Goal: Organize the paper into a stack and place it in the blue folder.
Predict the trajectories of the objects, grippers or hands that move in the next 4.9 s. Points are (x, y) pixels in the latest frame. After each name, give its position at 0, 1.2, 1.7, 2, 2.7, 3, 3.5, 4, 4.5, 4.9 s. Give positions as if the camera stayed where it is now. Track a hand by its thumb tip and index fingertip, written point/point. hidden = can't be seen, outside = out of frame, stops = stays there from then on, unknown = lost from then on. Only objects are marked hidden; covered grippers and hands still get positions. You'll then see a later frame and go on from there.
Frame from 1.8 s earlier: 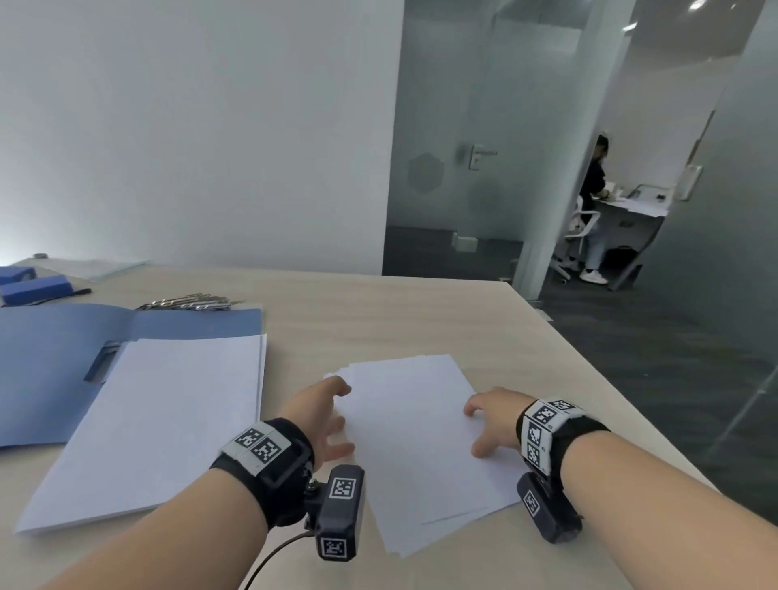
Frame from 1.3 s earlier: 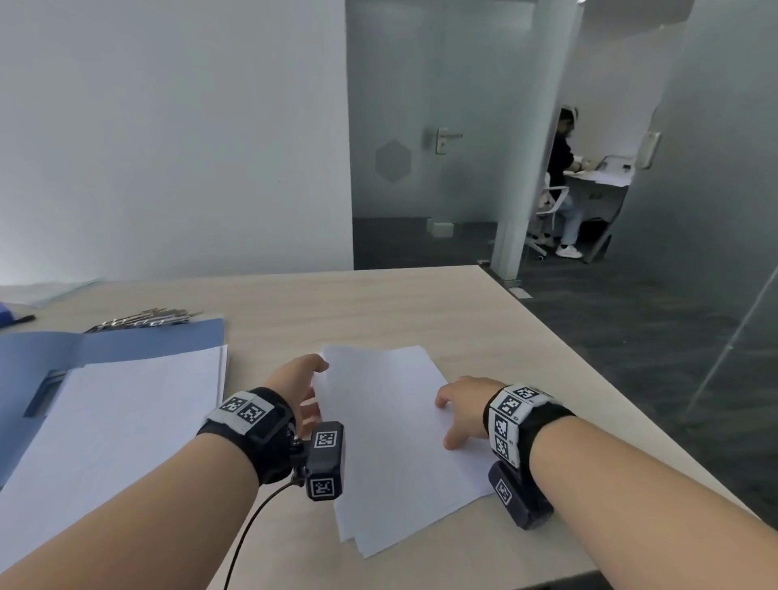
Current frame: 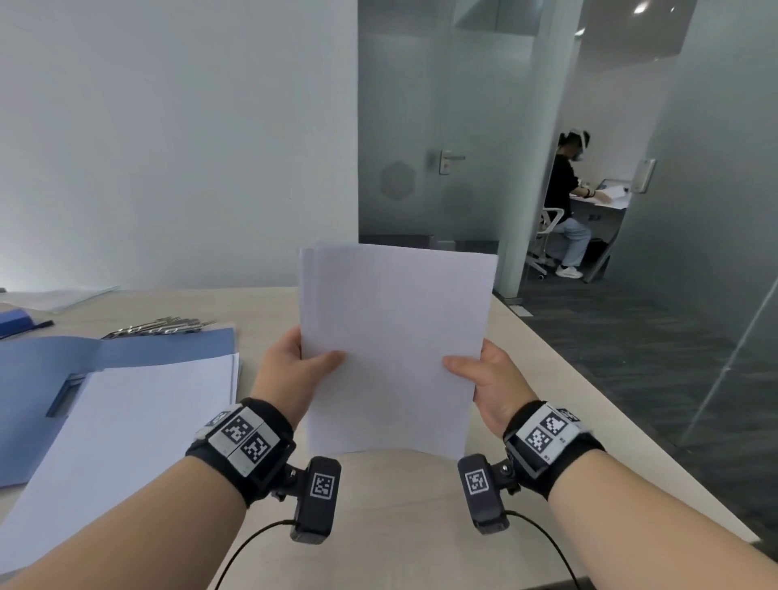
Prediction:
white paper sheets: (393, 349) (250, 391) (128, 452) (128, 455) (148, 453) (149, 453) (159, 447) (287, 400) (409, 329) (454, 355)
thick white paper stack: (128, 438) (128, 438) (128, 438) (128, 438) (133, 458) (129, 459) (134, 455) (254, 408) (403, 329) (464, 332)
left hand: (340, 356)/(335, 333) (162, 437)/(188, 403) (43, 487)/(45, 457) (39, 473)/(19, 468) (72, 460)/(55, 486) (84, 457)/(73, 474) (95, 481)/(96, 484) (258, 385)/(269, 333) (349, 369)/(339, 318) (397, 378)/(395, 327)
right hand: (445, 363)/(440, 343) (317, 402)/(304, 387) (205, 431)/(197, 426) (220, 424)/(219, 421) (214, 426)/(225, 415) (211, 425)/(223, 416) (234, 428)/(237, 422) (340, 381)/(326, 409) (459, 347)/(457, 329) (500, 342)/(514, 315)

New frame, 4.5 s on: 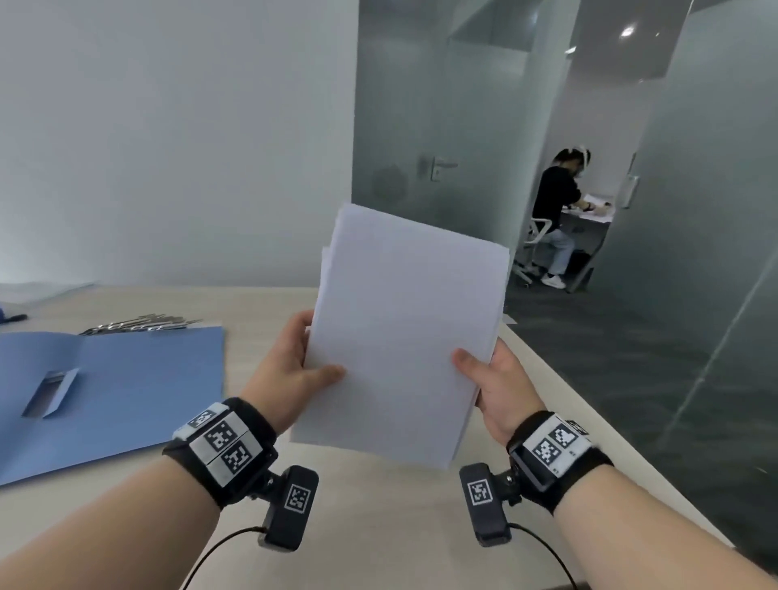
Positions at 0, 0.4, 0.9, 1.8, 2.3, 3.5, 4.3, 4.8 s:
white paper sheets: (404, 335) (448, 361) (464, 387) (481, 445) (492, 452) (490, 453) (498, 357) (495, 357)
thick white paper stack: (404, 335) (460, 341) (479, 382) (492, 443) (509, 446) (408, 414) stops
left hand: (342, 373)/(334, 322) (390, 383)/(389, 331) (434, 388)/(414, 362) (438, 433)/(414, 423) (439, 438)/(418, 412) (439, 424)/(412, 394) (447, 347)/(440, 324) (440, 371)/(438, 360)
right hand: (453, 353)/(450, 335) (494, 350)/(507, 322) (506, 366)/(498, 362) (529, 414)/(539, 434) (541, 414)/(543, 424) (543, 415)/(528, 399) (548, 364)/(534, 354) (524, 387)/(520, 374)

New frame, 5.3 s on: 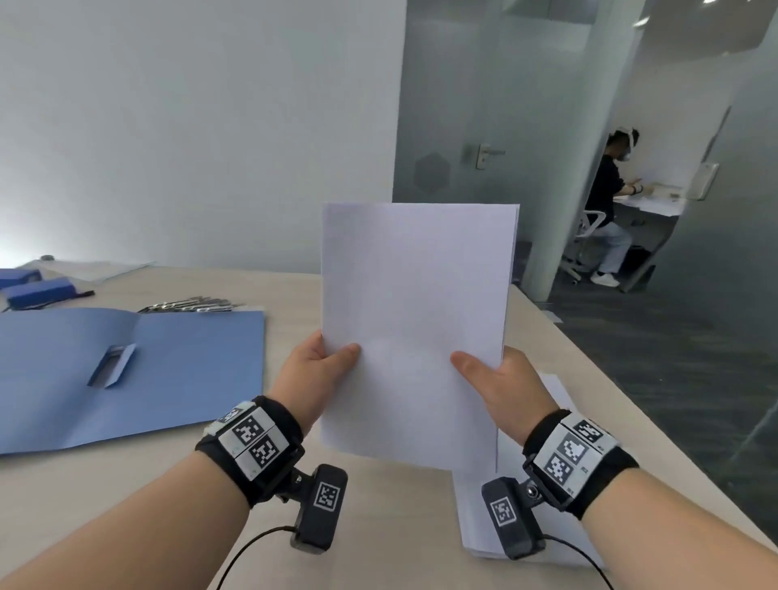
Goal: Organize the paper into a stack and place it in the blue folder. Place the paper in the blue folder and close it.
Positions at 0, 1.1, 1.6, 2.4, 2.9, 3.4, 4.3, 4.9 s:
white paper sheets: (416, 335) (318, 334) (334, 393) (306, 404) (299, 409) (297, 488) (339, 496) hidden
blue folder: (122, 371) (114, 389) (201, 418) (178, 409) (221, 369) (292, 401) (287, 406) (309, 411)
left hand: (358, 346)/(360, 338) (216, 447)/(228, 435) (147, 430)/(147, 429) (29, 322)/(67, 338) (207, 428)/(217, 433) (243, 430)/(235, 424) (223, 436)/(225, 408) (204, 388)/(202, 374)
right hand: (455, 352)/(447, 353) (341, 341)/(337, 344) (359, 397)/(357, 401) (331, 404)/(329, 409) (329, 405)/(328, 408) (301, 415)/(331, 407) (362, 385)/(360, 393) (361, 415)/(351, 410)

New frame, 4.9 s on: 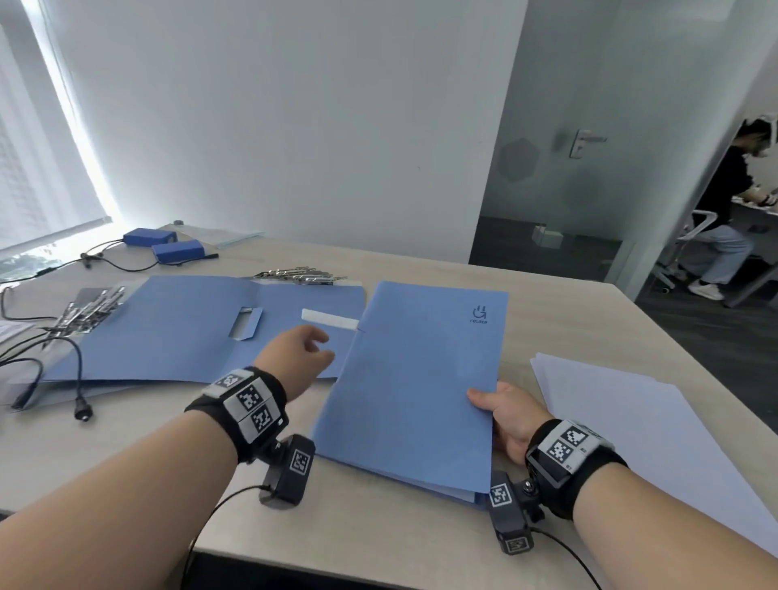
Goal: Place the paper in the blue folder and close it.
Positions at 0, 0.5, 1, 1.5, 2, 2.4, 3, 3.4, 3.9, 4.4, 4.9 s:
blue folder: (419, 383) (403, 394) (415, 396) (422, 378) (428, 348) (448, 317) (430, 305) stops
left hand: (329, 349)/(325, 337) (340, 341)/(331, 349) (348, 366)/(347, 362) (362, 407)/(366, 391) (394, 351)/(387, 346) (416, 326)/(411, 314) (483, 347)/(493, 343) (563, 419)/(571, 409) (598, 445)/(579, 422) (593, 446)/(566, 409) (594, 451)/(574, 410)
right hand: (466, 395)/(455, 389) (461, 401)/(450, 395) (469, 398)/(458, 391) (476, 387)/(465, 382) (513, 380)/(503, 377) (523, 347)/(520, 340) (571, 354)/(563, 358) (713, 432)/(701, 433) (747, 468)/(745, 468) (742, 478)/(741, 492) (749, 486)/(742, 492)

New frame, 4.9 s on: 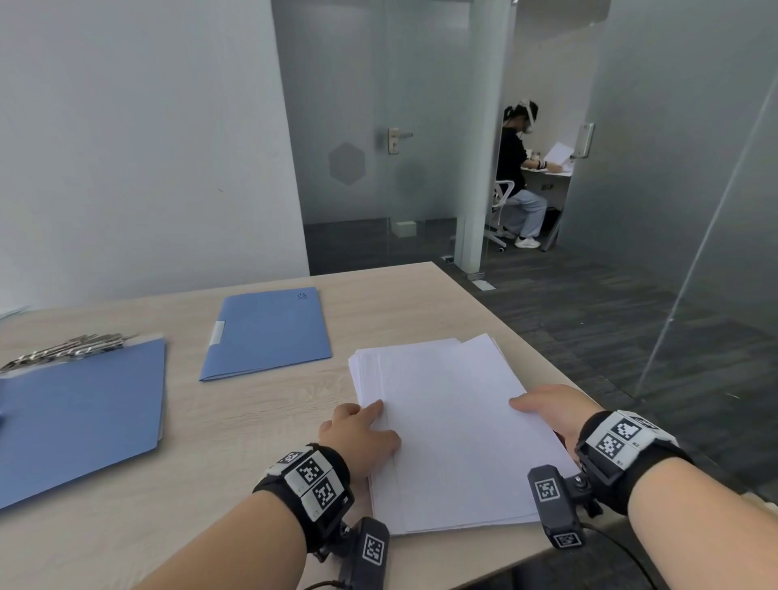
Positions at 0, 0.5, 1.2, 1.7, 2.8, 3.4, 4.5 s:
white paper sheets: (450, 428) (451, 424) (404, 352) (224, 356) (228, 375) (276, 352) (303, 408)
blue folder: (70, 414) (70, 414) (70, 414) (70, 414) (70, 414) outside (164, 454)
left hand: (392, 432)/(380, 397) (395, 432)/(379, 398) (335, 366)/(337, 351) (135, 392)/(150, 379) (133, 414)/(126, 446) (69, 462)/(76, 444) outside
right hand: (514, 409)/(512, 416) (517, 411)/(514, 412) (470, 355)/(458, 338) (284, 375)/(282, 367) (273, 376)/(268, 379) (301, 362)/(295, 362) (332, 408)/(331, 414)

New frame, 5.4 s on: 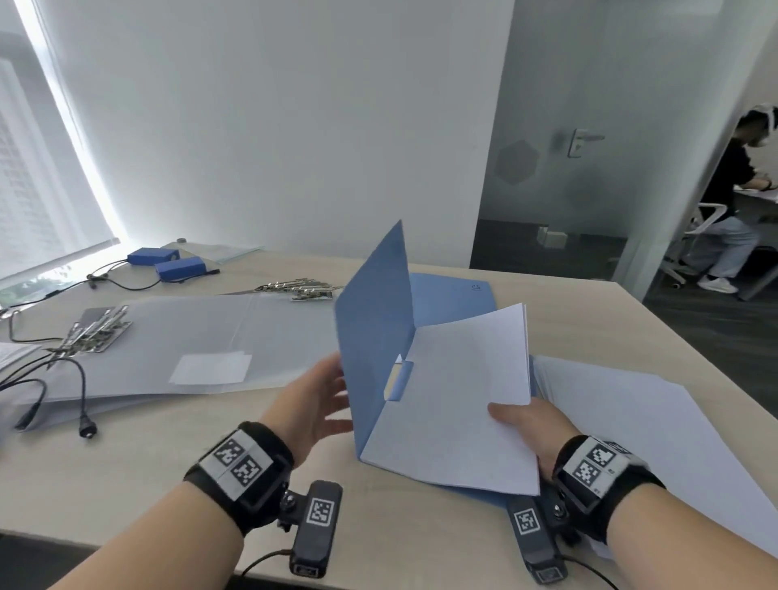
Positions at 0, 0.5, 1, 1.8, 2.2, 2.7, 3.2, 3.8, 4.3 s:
white paper sheets: (459, 401) (464, 440) (469, 488) hidden hidden hidden hidden hidden hidden
blue folder: (383, 359) (470, 392) (473, 400) (430, 377) (434, 378) (459, 414) (477, 345) (474, 342) (470, 357)
left hand: (346, 358)/(373, 371) (396, 402)/(392, 411) (400, 413)/(400, 381) (364, 409)/(370, 375) (351, 395)/(364, 361) (358, 366)/(356, 345) (388, 319)/(374, 310) (382, 343)/(385, 332) (386, 342)/(382, 327)

